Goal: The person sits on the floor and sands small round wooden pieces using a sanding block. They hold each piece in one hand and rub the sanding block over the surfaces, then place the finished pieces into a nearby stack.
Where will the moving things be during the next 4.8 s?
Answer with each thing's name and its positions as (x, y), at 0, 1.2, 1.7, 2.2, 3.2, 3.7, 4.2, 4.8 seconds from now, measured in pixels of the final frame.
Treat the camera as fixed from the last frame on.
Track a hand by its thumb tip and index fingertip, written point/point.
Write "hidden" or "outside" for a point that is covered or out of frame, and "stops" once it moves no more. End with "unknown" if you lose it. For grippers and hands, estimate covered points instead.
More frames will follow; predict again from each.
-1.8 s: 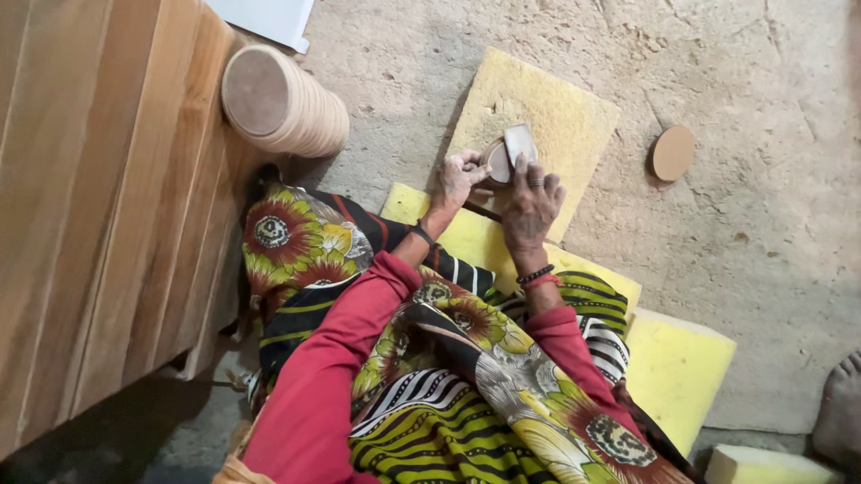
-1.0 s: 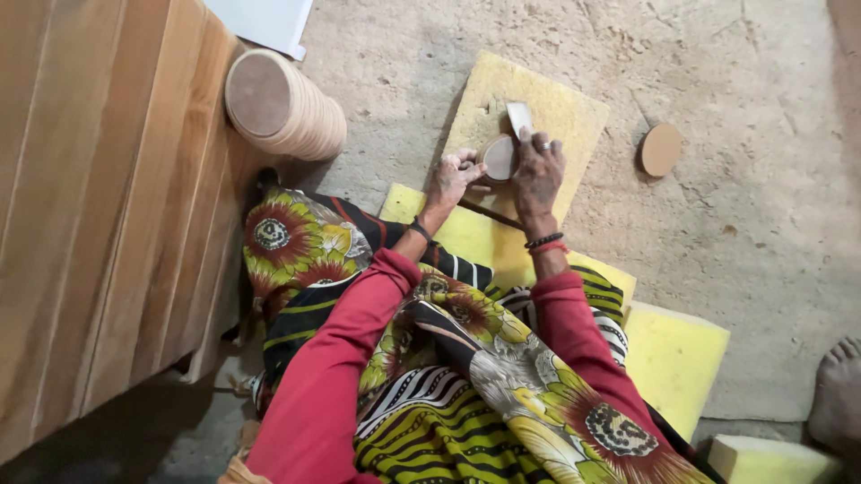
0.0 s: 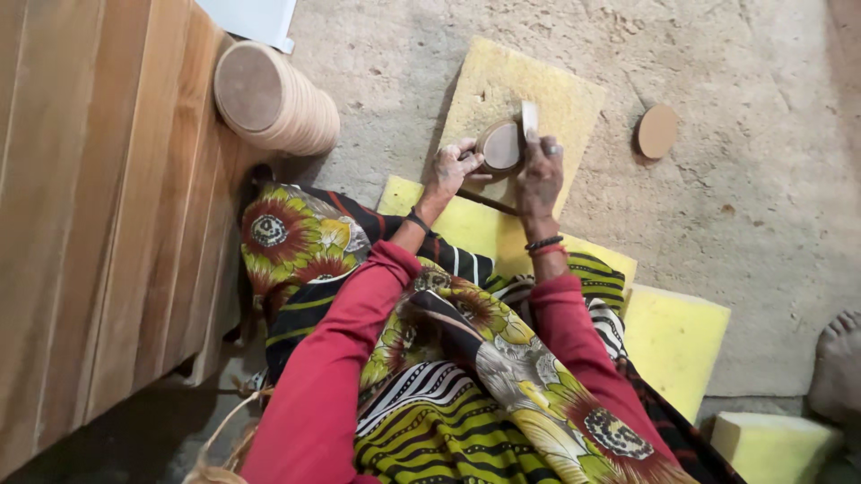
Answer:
folded sandpaper: (530, 122) (491, 129) (568, 140) (540, 137) (473, 150) (481, 137) (477, 141) (502, 141)
small stack of round wooden discs: (500, 148) (508, 145) (505, 146) (477, 140) (487, 153) stops
left hand: (486, 152)/(492, 147) (476, 151)/(480, 133) (489, 150)/(497, 134) (472, 136)/(464, 118) (483, 137)/(471, 111) (470, 136)/(482, 105) (491, 136)/(470, 108) (485, 140)/(486, 117)
right hand: (531, 154)/(525, 132) (495, 164)/(496, 134) (565, 155)/(582, 129) (545, 164)/(541, 134) (475, 161)/(472, 146) (483, 158)/(488, 132) (478, 160)/(485, 136) (516, 145)/(499, 137)

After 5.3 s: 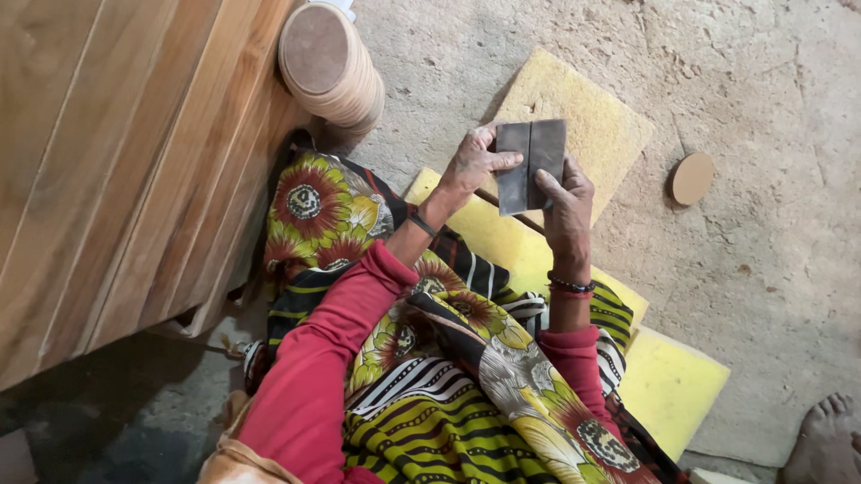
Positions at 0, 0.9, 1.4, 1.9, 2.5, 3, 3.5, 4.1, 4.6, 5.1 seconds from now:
folded sandpaper: (530, 165) (528, 157) (522, 168) (532, 182) (531, 182) (520, 168) (529, 160) (520, 160) (521, 162) (552, 164)
left hand: (523, 158)/(529, 133) (544, 151)/(503, 97) (520, 160)/(528, 133) (523, 172)/(529, 140) (532, 169)/(537, 149) (512, 140)/(517, 122) (514, 142)/(522, 123) (522, 144)/(525, 127) (518, 132)/(522, 132) (514, 129)/(523, 132)
right hand: (541, 171)/(544, 146) (535, 170)/(537, 148) (545, 173)/(551, 137) (524, 179)/(538, 154) (534, 170)/(531, 150) (512, 183)/(519, 150) (521, 182)/(533, 158) (515, 177)/(524, 154) (524, 172)/(515, 166) (552, 174)/(546, 160)

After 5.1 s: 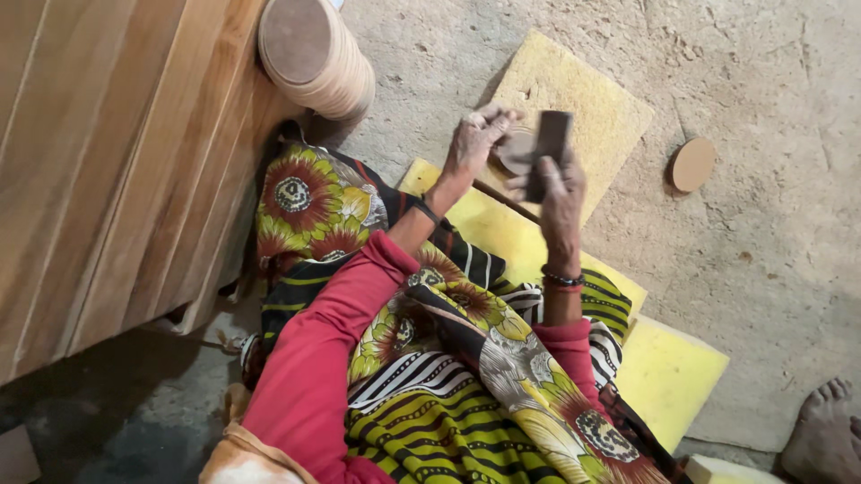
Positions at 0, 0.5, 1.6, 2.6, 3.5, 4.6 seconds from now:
folded sandpaper: (549, 152) (542, 156) (530, 129) (515, 138) (506, 154) (522, 142)
small stack of round wooden discs: (517, 152) (519, 155) (516, 157) (498, 157) (494, 162) (512, 166)
left hand: (511, 116)/(520, 119) (517, 161)/(497, 135) (503, 171)/(527, 146) (495, 166)/(499, 157) (494, 175)/(499, 159) (496, 181)/(512, 158)
right hand: (549, 162)/(543, 148) (535, 186)/(549, 142) (541, 152)/(532, 123) (514, 162)/(524, 130) (506, 191)/(528, 146) (516, 167)/(515, 138)

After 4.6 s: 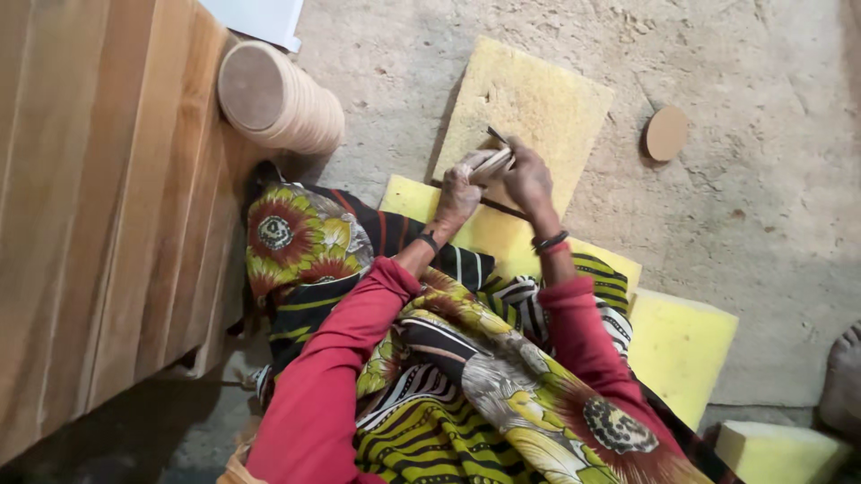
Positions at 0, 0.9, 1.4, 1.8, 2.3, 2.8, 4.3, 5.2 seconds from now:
folded sandpaper: (499, 140) (465, 152) (509, 151) (498, 152) (496, 138) (497, 146) (496, 138) (487, 137)
small stack of round wooden discs: (491, 165) (485, 155) (483, 159) (481, 168) (486, 162) (496, 155) (474, 155) (473, 152)
left hand: (481, 182)/(492, 157) (478, 172)/(479, 158) (483, 177)/(475, 148) (485, 189)/(476, 173) (482, 173)/(492, 156) (497, 162)/(496, 159) (472, 168)/(474, 153) (468, 168)/(467, 165)
right hand: (497, 165)/(491, 138) (481, 180)/(497, 136) (493, 181)/(502, 148) (489, 178)/(493, 146) (502, 169)/(507, 130) (500, 170)/(508, 137) (490, 175)/(508, 129) (483, 176)/(504, 129)

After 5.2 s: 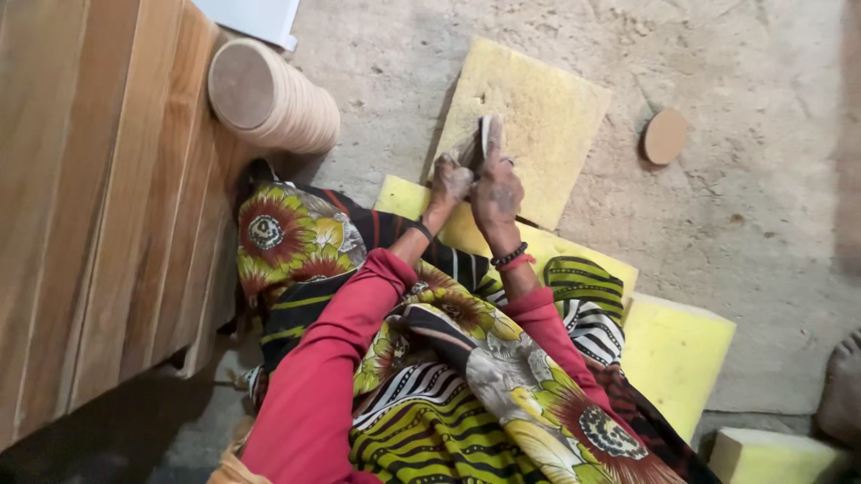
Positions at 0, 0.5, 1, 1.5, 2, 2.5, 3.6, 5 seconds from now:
folded sandpaper: (486, 138) (493, 136) (494, 138) (520, 126) (489, 141) (495, 137) (455, 140) (519, 135)
small stack of round wooden discs: (472, 153) (479, 153) (480, 160) (501, 155) (484, 162) (486, 163) (478, 150) (501, 155)
left hand: (467, 169)/(465, 166) (476, 167)/(489, 142) (482, 175)/(484, 153) (503, 167)/(504, 135) (484, 170)/(488, 153) (482, 168)/(494, 152) (472, 177)/(471, 152) (510, 178)/(504, 129)
right hand: (482, 177)/(503, 130) (492, 168)/(504, 122) (508, 173)/(513, 134) (518, 159)/(507, 126) (498, 163)/(485, 134) (497, 154)/(494, 122) (460, 183)/(475, 136) (521, 160)/(522, 105)

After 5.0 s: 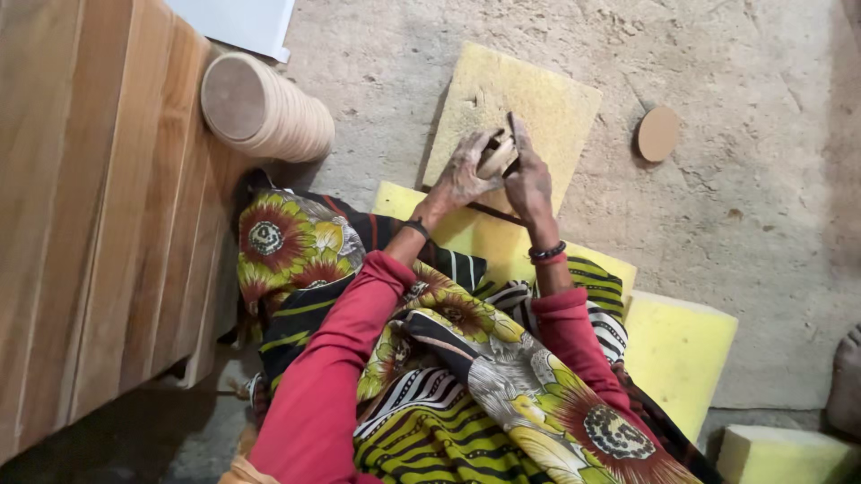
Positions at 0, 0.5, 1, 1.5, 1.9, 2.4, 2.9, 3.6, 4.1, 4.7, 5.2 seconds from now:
folded sandpaper: (514, 137) (498, 150) (498, 147) (485, 153) (490, 153) (489, 158) (477, 166) (500, 145) (501, 147) (492, 158) (494, 146)
small stack of round wooden discs: (496, 157) (478, 168) (477, 165) (465, 166) (467, 164) (475, 175) (490, 168) (481, 167) (478, 167) (477, 178) (477, 163)
left hand: (506, 180)/(498, 132) (480, 187)/(470, 156) (479, 190)/(469, 156) (475, 181)/(478, 150) (476, 184)/(478, 153) (476, 181)/(488, 163) (475, 174)/(482, 168) (471, 183)/(484, 158) (466, 180)/(481, 156) (475, 201)/(477, 163) (487, 169)/(487, 151)
right hand: (517, 162)/(515, 107) (492, 169)/(502, 128) (493, 166)/(495, 134) (472, 197)/(491, 146) (482, 188)/(496, 146) (507, 200)/(505, 154) (488, 195)/(490, 158) (502, 163)/(501, 130) (494, 185)/(502, 138) (484, 187)/(483, 167) (497, 184)/(506, 133)

